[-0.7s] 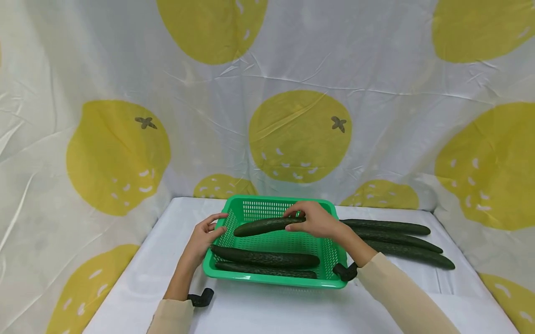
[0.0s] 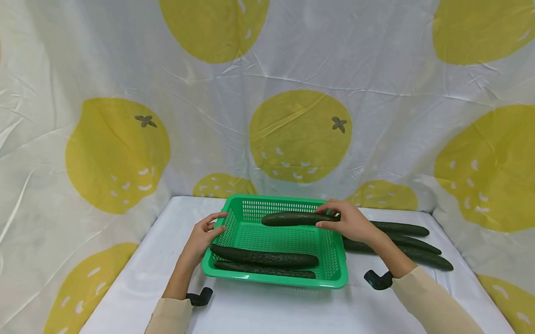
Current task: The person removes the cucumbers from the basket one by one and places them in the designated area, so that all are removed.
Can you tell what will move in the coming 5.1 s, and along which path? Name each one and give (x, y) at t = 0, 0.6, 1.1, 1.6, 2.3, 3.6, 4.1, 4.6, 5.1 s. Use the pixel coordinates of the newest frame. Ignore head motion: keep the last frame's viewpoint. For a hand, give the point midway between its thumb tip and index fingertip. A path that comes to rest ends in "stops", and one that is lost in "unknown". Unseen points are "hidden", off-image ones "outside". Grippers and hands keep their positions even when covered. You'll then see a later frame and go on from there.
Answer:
dark green cucumber: (308, 219) (338, 220) (369, 230) (393, 240) (395, 251) (402, 261) stops
right hand: (311, 221) (341, 224) (371, 233) (394, 245) (389, 257) (363, 238) (319, 223) (291, 226) (274, 222)

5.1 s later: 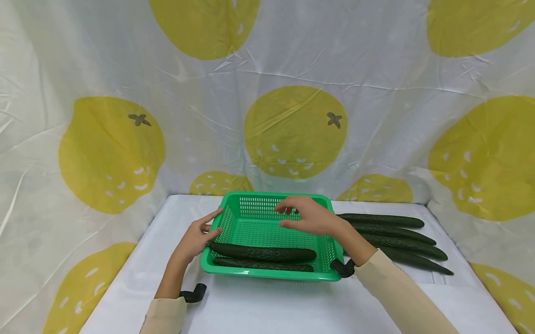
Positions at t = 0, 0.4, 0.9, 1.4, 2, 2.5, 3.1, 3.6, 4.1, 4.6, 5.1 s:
dark green cucumber: (262, 253) (262, 253) (262, 253) (262, 253) (263, 254) (264, 248) (258, 228) (271, 223) (305, 217) (343, 223) (379, 234)
right hand: (271, 219) (261, 227) (266, 227) (261, 248) (264, 256) (267, 251) (265, 230) (279, 225) (314, 221) (348, 227) (383, 239)

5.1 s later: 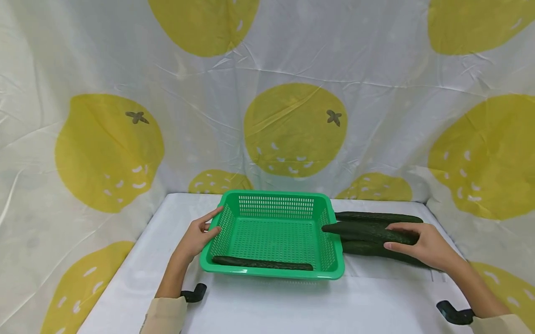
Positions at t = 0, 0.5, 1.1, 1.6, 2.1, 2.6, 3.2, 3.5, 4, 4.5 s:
dark green cucumber: (379, 233) (398, 248) (399, 259) (399, 264) stops
right hand: (382, 238) (400, 252) (394, 262) (391, 266) (386, 255) (353, 236) (320, 235) (301, 236) (273, 242) (261, 254)

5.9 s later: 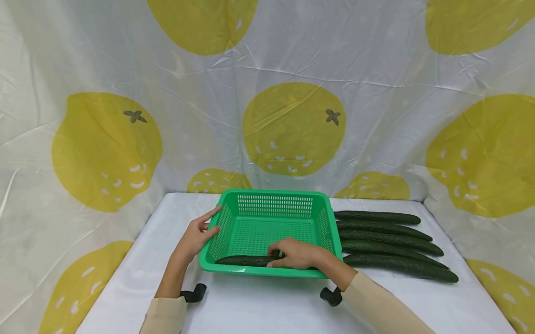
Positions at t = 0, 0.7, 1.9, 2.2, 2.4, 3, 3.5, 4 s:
dark green cucumber: (265, 262) (265, 245) (307, 230) (330, 229) (342, 231) (376, 239) (399, 261) (398, 270)
right hand: (261, 265) (264, 247) (309, 230) (330, 231) (342, 232) (372, 240) (396, 256) (391, 271)

